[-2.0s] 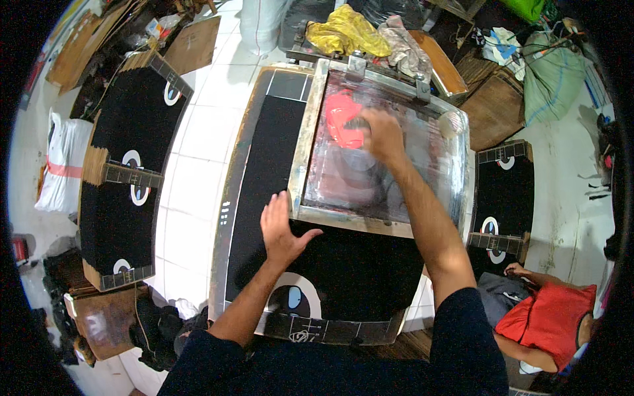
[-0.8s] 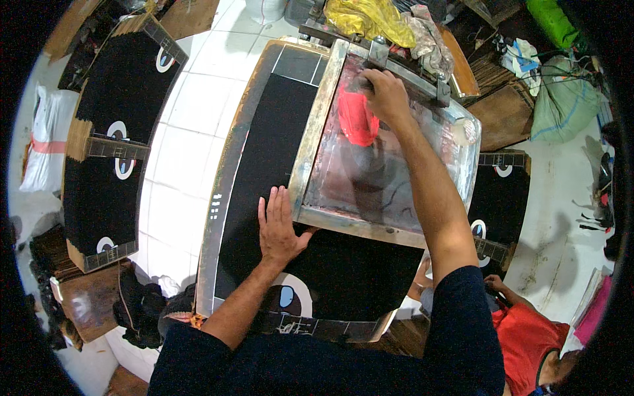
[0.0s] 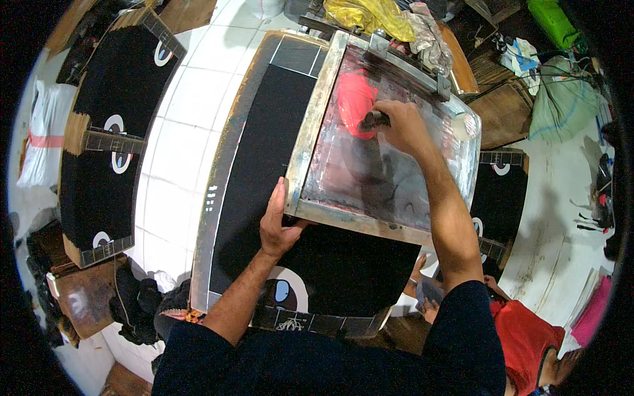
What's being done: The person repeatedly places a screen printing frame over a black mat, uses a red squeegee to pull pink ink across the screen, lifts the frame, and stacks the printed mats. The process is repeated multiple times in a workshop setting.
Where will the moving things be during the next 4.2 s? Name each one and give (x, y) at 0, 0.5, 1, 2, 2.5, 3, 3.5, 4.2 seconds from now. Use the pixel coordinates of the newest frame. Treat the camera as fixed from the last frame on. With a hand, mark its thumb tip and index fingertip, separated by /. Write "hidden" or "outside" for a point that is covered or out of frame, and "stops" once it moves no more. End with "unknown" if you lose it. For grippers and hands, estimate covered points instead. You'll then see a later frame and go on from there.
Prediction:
wooden screen printing frame: (384, 141) (381, 139) (389, 142) (477, 52) (481, 50) (472, 38) (452, 26) (476, 47)
small ink squeegee: (374, 120) (367, 124) (389, 181) (554, 22) (558, 27) (542, 9) outside hidden
black eye-print mat on board: hidden hidden hidden (224, 187) (210, 187) (162, 241) (269, 289) (275, 195)
left hand: (312, 219)/(284, 183) (311, 217)/(282, 182) (320, 217)/(273, 170) (205, 256)/(201, 254) (183, 270)/(182, 267) (135, 228)/(128, 227) (385, 356)/(390, 337) (162, 271)/(175, 279)
right hand: (379, 123)/(373, 108) (368, 127)/(364, 107) (391, 188)/(396, 169) unknown

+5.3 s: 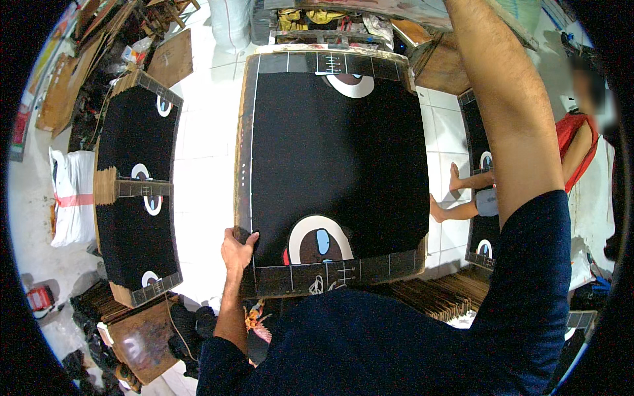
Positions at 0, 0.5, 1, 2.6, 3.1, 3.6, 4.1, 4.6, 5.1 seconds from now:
wooden screen printing frame: (401, 10) hidden hidden outside (375, 73) (358, 94) stops
small ink squeegee: hidden hidden hidden hidden (373, 84) (323, 61) (323, 60) (340, 80) (331, 60)
black eye-print mat on board: (335, 170) (335, 171) (334, 165) (337, 152) (326, 163) stops
left hand: (256, 235)/(236, 233) (256, 232)/(236, 227) (257, 233)/(238, 225) (335, 42)/(323, 45) (282, 129)/(303, 123) (327, 169)/(293, 144) stops
right hand: outside outside outside outside (379, 84)/(375, 72) (329, 67)/(323, 58) (331, 64)/(325, 56) (346, 81)/(340, 73) (335, 66)/(330, 57)

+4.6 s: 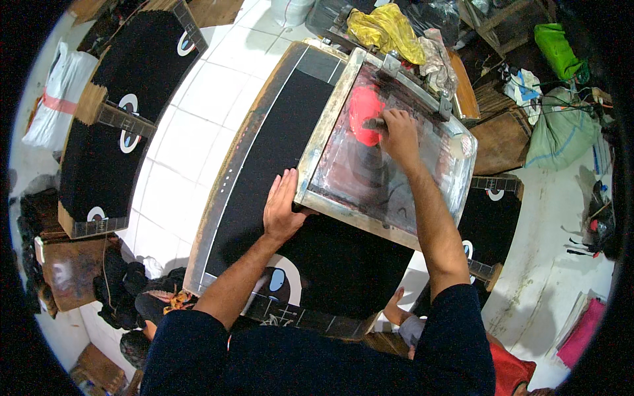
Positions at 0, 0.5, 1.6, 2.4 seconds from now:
wooden screen printing frame: (386, 148) (385, 149) (463, 102) (478, 69)
small ink squeegee: (376, 124) (379, 97) (517, 85) (550, 53)
left hand: (316, 209)/(292, 169) (315, 212)/(293, 172) (255, 144)/(231, 108) (188, 261)/(183, 255)
right hand: (382, 128)/(381, 117) (380, 105)/(380, 92) (514, 100)/(528, 88) (548, 52)/(567, 59)

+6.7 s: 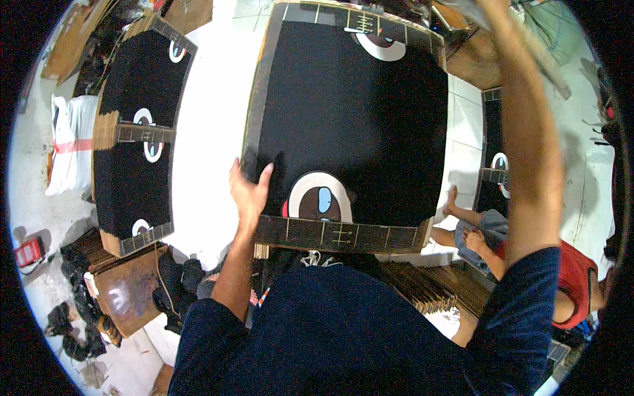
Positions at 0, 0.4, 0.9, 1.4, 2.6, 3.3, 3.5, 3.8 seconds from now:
wooden screen printing frame: (485, 22) (401, 65) (389, 70) (389, 70) (388, 69) (437, 50) (490, 15) (487, 0)
small ink squeegee: hidden (394, 64) (355, 27) (357, 26) (371, 52) (450, 20) outside hidden
black eye-print mat on board: (349, 127) (344, 142) stops
left hand: (272, 164)/(241, 156) (296, 88)/(319, 94) (334, 129)/(309, 94) (330, 130)/(309, 94) (336, 131)/(318, 101) (349, 46)/(309, 6) (219, 110)/(208, 104) (245, 214)/(243, 218)
right hand: outside (398, 66)/(397, 54) (363, 33)/(357, 21) (364, 31)/(359, 19) (375, 50)/(369, 39) (432, 14)/(445, 6) outside unknown

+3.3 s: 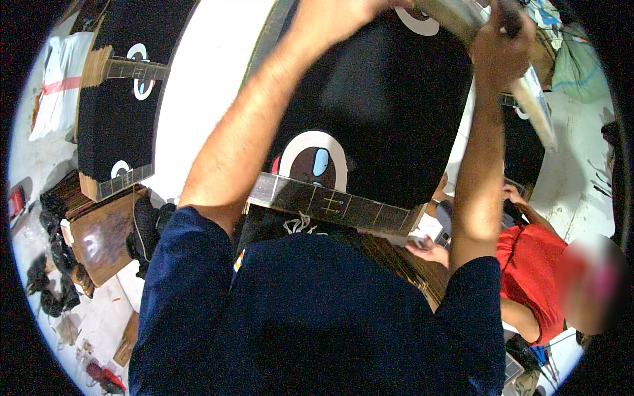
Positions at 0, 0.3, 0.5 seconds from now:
wooden screen printing frame: (475, 40) (538, 30) (537, 15)
left hand: (393, 2)/outside (219, 48)/(209, 40) (229, 163)/(227, 166)

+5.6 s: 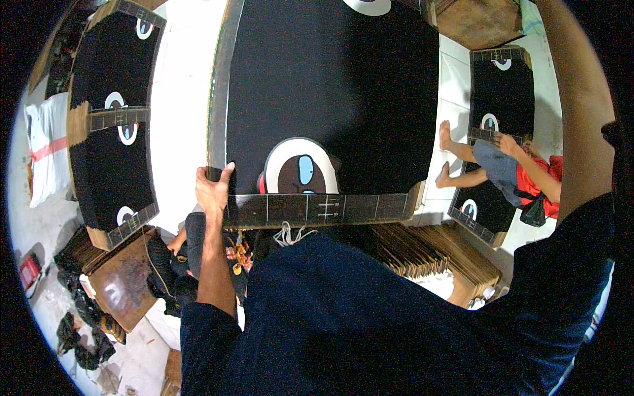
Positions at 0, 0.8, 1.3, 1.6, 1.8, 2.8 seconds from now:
wooden screen printing frame: hidden hidden (397, 29) (378, 26) stops
small ink squeegee: hidden hidden (401, 16) outside outside (353, 2)
left hand: (232, 164)/(212, 173) (235, 147)/(207, 154) (249, 20)/(264, 32) (313, 73)/(274, 60) (325, 85)/(282, 50) (320, 84)/(281, 50)

